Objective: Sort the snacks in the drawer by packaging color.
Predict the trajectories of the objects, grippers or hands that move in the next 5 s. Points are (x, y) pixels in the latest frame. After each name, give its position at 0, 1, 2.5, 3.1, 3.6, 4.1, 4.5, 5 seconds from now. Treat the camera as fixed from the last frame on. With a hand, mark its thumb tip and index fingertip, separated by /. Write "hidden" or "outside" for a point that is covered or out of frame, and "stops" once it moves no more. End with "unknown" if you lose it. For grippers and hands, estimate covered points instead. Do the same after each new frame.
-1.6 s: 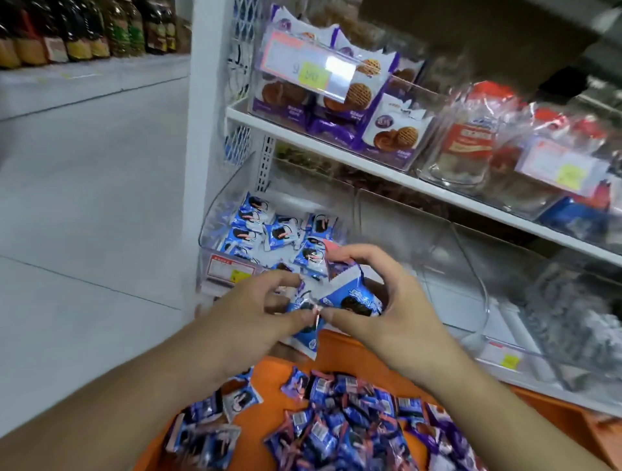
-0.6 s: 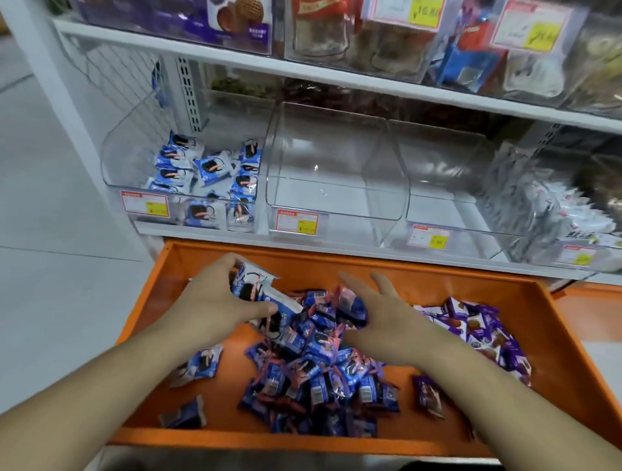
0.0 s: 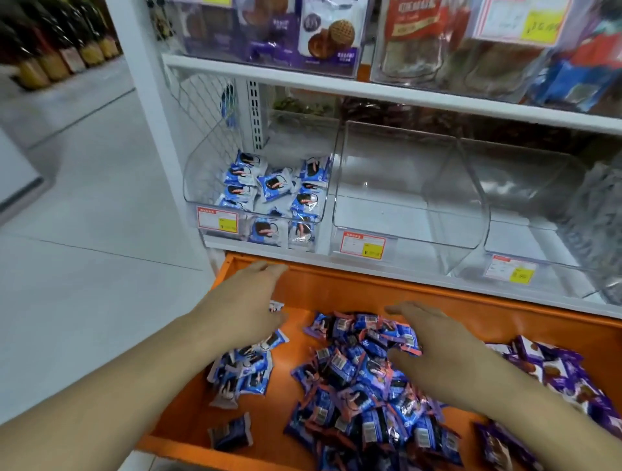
blue and white snack packets: (275, 184) (303, 193) (270, 259) (266, 328) (258, 322) (258, 322) (258, 322) hidden
blue and white snack packets: (311, 186) (311, 186) (311, 186) (311, 186) (306, 188) (313, 190) (273, 180) (263, 294)
left hand: (291, 312)/(289, 257) (315, 206)/(327, 162) (283, 280)/(289, 242) (250, 347)/(277, 303) (300, 187)/(305, 166) (313, 198)/(317, 178) (289, 198)/(286, 177) (272, 302)/(274, 274)
right hand: (385, 346)/(383, 295) (327, 166)/(327, 141) (327, 170)/(331, 150) stops

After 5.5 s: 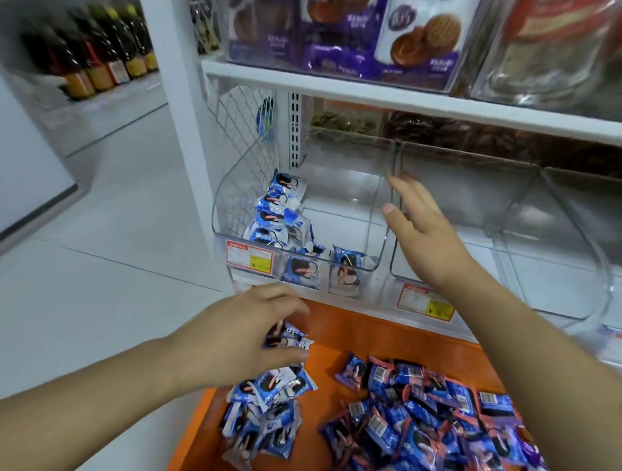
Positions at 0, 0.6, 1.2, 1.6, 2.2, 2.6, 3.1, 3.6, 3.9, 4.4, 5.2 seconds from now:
blue and white snack packets: (282, 192) (281, 191) (286, 200) (287, 196) (293, 185) (279, 183) (247, 371) (204, 388) hidden hidden hidden
blue and white snack packets: (274, 228) (274, 228) (274, 228) (274, 228) (274, 228) (274, 228) (274, 228) (274, 228) (274, 228) (272, 215) (274, 210)
left hand: (312, 356)/(315, 308) (243, 288)/(252, 220) (245, 307)/(256, 235) (248, 310)/(257, 241) (241, 311)/(257, 244) (237, 289)/(242, 223) (232, 298)/(245, 232) (236, 300)/(244, 230) (238, 295)/(241, 224) (242, 298)/(249, 230) (246, 316)/(252, 236)
right hand: (387, 205)/(388, 175) (258, 212)/(280, 163) (271, 225)/(275, 182) (266, 221)/(272, 169) (286, 208)/(279, 175) (282, 231)/(260, 166) (219, 404)/(245, 330) (257, 321)/(240, 278) (259, 223)/(263, 167) (265, 213)/(273, 187) (260, 242)/(267, 191)

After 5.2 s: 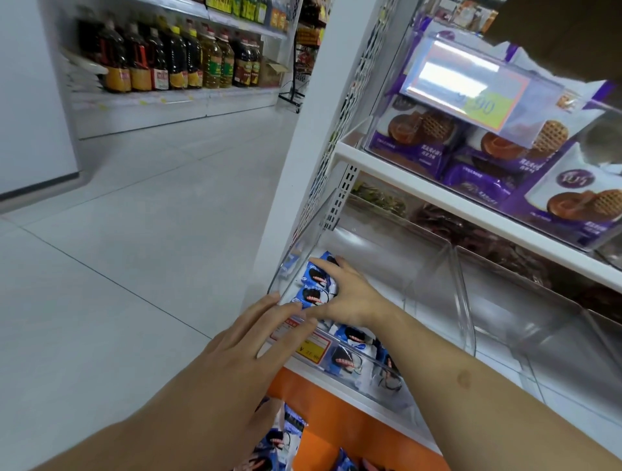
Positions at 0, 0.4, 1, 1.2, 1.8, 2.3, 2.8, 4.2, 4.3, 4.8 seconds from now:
blue and white snack packets: (318, 282) (318, 286) (327, 274) (348, 259) outside outside outside hidden hidden hidden
blue and white snack packets: (348, 350) (348, 350) (348, 350) (348, 350) (348, 350) (348, 350) (348, 350) (344, 321) (343, 319) (359, 294)
left hand: (282, 420)/(309, 319) (294, 392)/(324, 320) (293, 393)/(330, 326) (285, 393)/(327, 322) (271, 391)/(312, 315) (268, 391)/(308, 318) (282, 390)/(318, 318) (275, 395)/(305, 314) (277, 393)/(307, 315) (284, 390)/(321, 318)
right hand: (300, 317)/(311, 256) (307, 309)/(307, 270) (323, 288)/(319, 264) (338, 276)/(343, 261) outside/(333, 447) outside (358, 303)/(353, 272) (343, 346)/(330, 301) (342, 343)/(330, 304) (365, 308)/(360, 273)

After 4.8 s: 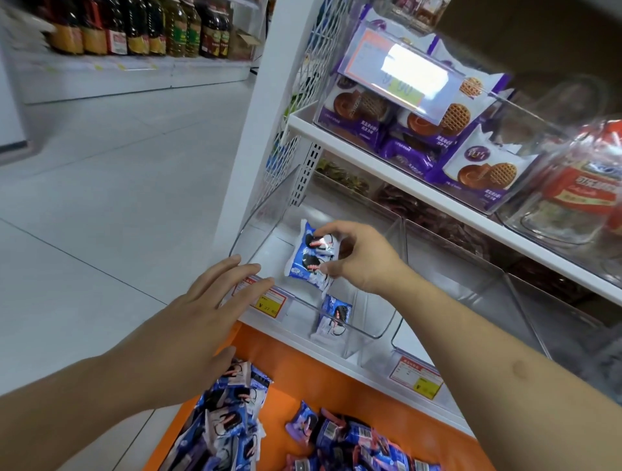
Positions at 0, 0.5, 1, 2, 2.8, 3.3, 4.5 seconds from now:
blue and white snack packets: (313, 255) (321, 342) outside (210, 460) hidden hidden hidden
blue and white snack packet: (333, 319) (333, 319) (333, 319) (327, 304) (248, 469) hidden hidden
left hand: (244, 337)/(276, 273) (234, 333)/(271, 273) (225, 338)/(266, 276) (233, 338)/(269, 277) (238, 347)/(265, 278) outside outside
right hand: (321, 271)/(316, 240) (332, 372)/(334, 313) outside/(199, 433) (328, 308)/(329, 287) outside/(273, 433) outside outside

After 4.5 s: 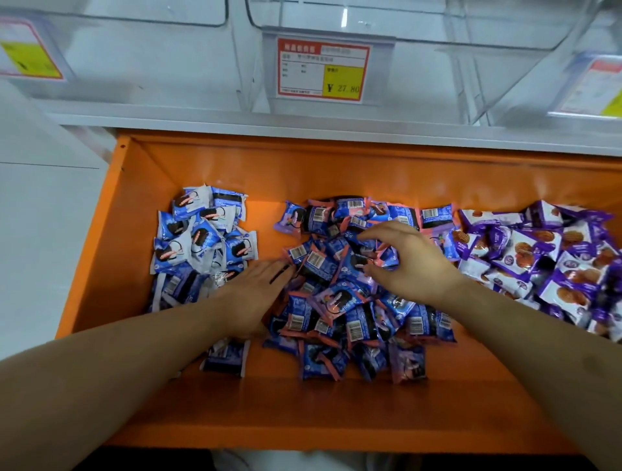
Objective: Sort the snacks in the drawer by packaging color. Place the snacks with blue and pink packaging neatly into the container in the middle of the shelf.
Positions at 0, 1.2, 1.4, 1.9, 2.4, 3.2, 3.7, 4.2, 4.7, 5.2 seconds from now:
purple and white snack packet: (468, 243) (468, 243) (473, 233) (491, 227) (517, 240) (517, 240) hidden hidden hidden hidden
blue and pink snack packet: hidden hidden hidden hidden hidden (310, 283) (295, 264) (352, 93) outside outside
blue and pink snack packet: hidden hidden hidden hidden hidden (396, 255) (363, 256) (457, 120) outside outside
left hand: (275, 335)/(292, 261) (291, 330)/(301, 247) (285, 332)/(305, 252) (296, 349)/(307, 254) (310, 333)/(310, 242) (314, 324)/(309, 287) (303, 285)/(294, 272) (435, 121)/(360, 71) outside unknown
right hand: (367, 266)/(360, 236) (464, 263)/(446, 230) (470, 254)/(462, 221) (497, 251)/(495, 223) (438, 263)/(422, 211) (406, 257)/(406, 250) (360, 273)/(365, 253) (416, 175)/(504, 120) (474, 44)/outside unknown

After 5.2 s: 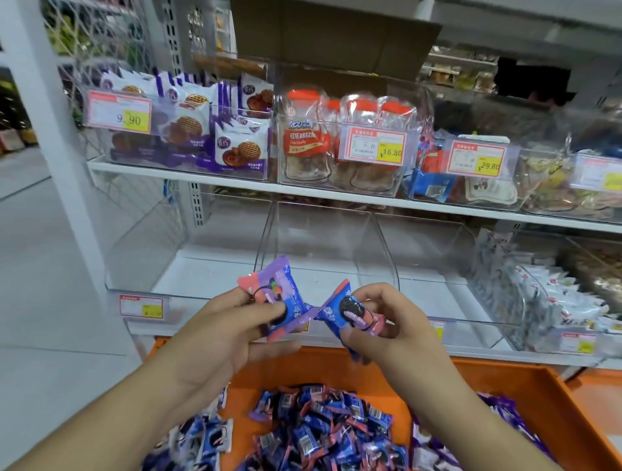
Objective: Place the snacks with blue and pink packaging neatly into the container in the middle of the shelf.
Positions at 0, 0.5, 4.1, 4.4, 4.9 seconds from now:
blue and pink snack packet: (278, 296) (282, 312) (290, 245) stops
blue and pink snack packet: (350, 315) (353, 311) (318, 247) stops
left hand: (282, 308)/(291, 297) (295, 322)/(277, 306) (269, 296)/(270, 248) (288, 358)/(296, 334) (291, 466)/(283, 430)
right hand: (343, 331)/(350, 310) (351, 325)/(359, 291) (304, 247)/(303, 232) (322, 358)/(312, 342) (314, 434)/(315, 395)

